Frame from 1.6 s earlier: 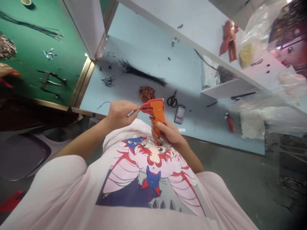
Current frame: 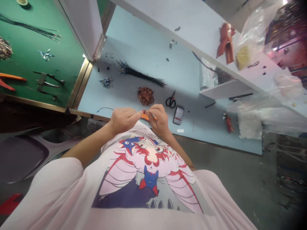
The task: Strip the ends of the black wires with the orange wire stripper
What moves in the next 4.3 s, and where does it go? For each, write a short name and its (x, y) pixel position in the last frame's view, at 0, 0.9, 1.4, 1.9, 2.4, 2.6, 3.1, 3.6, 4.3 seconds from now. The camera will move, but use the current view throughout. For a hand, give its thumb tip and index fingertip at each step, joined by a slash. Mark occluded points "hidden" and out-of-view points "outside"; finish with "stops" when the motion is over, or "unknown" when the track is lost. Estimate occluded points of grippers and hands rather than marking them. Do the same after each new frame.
single black wire: (139, 113) (130, 104) (134, 108) (134, 114) (135, 115) (136, 115) (138, 118) (133, 107) (139, 104)
left hand: (139, 116)/(141, 116) (124, 106)/(125, 107) (133, 112)/(133, 109) unknown
right hand: (148, 113)/(146, 115) (160, 110)/(158, 108) (145, 112)/(143, 114) (141, 117)/(138, 118) (141, 117)/(137, 118) (141, 117)/(137, 118) (140, 120)/(138, 121) (147, 106)/(145, 108) (145, 105)/(142, 105)

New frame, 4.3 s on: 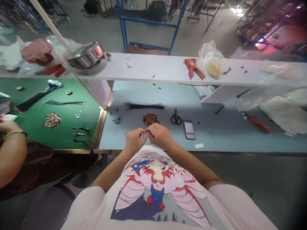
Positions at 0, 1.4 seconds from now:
single black wire: (144, 132) (133, 142)
left hand: (146, 133)/(146, 134) (134, 142)/(134, 144)
right hand: (149, 132)/(148, 132) (173, 130)/(173, 132)

